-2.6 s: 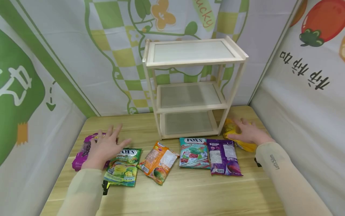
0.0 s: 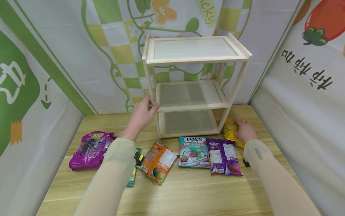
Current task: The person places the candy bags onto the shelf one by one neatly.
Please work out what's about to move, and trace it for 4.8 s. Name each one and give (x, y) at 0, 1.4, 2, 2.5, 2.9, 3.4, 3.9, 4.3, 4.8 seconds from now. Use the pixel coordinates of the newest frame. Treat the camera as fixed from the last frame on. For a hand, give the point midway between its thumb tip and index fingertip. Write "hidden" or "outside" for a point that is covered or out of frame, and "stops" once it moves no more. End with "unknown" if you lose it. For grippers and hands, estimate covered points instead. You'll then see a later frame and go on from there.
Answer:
yellow Lot 100 candy bag: (233, 132) (243, 111) (252, 96) (260, 83) (270, 72) (264, 60) (229, 58) (223, 59) (217, 59)
right hand: (229, 126) (241, 105) (252, 90) (263, 81) (275, 72) (271, 62) (235, 64) (229, 64) (221, 68)

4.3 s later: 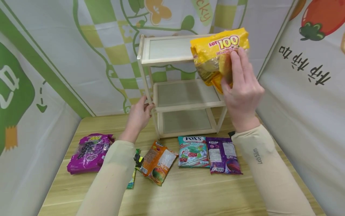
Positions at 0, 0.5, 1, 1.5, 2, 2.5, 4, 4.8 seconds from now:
yellow Lot 100 candy bag: (218, 58) (211, 57) (200, 56) (187, 46) (177, 47) (180, 50) (170, 49) (166, 46)
right hand: (225, 62) (216, 66) (205, 56) (195, 39) (179, 40) (175, 63) (172, 63) (160, 60)

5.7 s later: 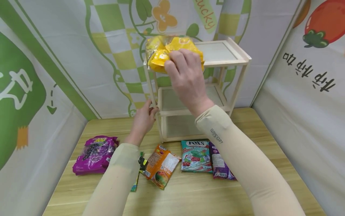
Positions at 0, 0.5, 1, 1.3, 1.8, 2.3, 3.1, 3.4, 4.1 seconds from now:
yellow Lot 100 candy bag: (172, 50) (169, 49) (169, 45) stops
left hand: (154, 107) (154, 107) (154, 107) (154, 107) (154, 107) (154, 107) (154, 107) (152, 106) (125, 122)
right hand: (166, 63) (157, 62) (160, 57) (161, 58) (158, 66) (159, 70) (167, 67) (188, 66) (233, 68)

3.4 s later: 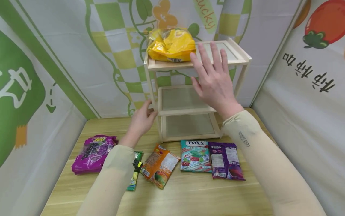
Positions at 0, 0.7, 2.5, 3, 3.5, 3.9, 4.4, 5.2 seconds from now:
magenta Lot 100 grape candy bag: (94, 154) (94, 154) (98, 153) (97, 156) (99, 154) (102, 151) (107, 149) (112, 146)
left hand: (152, 106) (124, 122) (85, 149) (83, 155) (87, 154) (90, 151) (94, 146) (98, 140)
right hand: (188, 65) (234, 68) (228, 90) stops

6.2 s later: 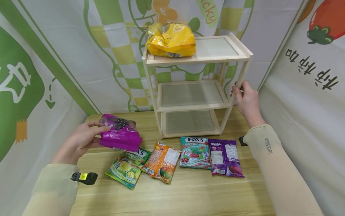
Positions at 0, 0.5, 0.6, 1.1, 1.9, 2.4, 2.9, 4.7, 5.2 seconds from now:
magenta Lot 100 grape candy bag: (120, 133) (125, 130) (126, 130) (132, 129) (147, 128) (161, 126) (179, 121) (230, 88) (233, 76)
left hand: (106, 126) (111, 123) (112, 122) (116, 122) (129, 120) (143, 116) (157, 111) (202, 80) (204, 69)

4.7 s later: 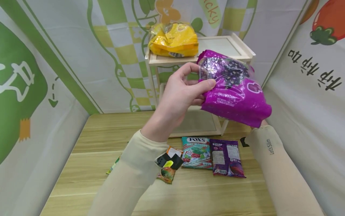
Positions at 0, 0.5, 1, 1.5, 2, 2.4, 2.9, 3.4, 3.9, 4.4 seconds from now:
magenta Lot 100 grape candy bag: (232, 88) (236, 76) (235, 66) (236, 60) (236, 55) (238, 53) (238, 47) stops
left hand: (204, 79) (206, 69) (205, 61) (206, 56) (206, 51) (206, 49) (200, 37) (214, 39) (222, 46) (212, 45)

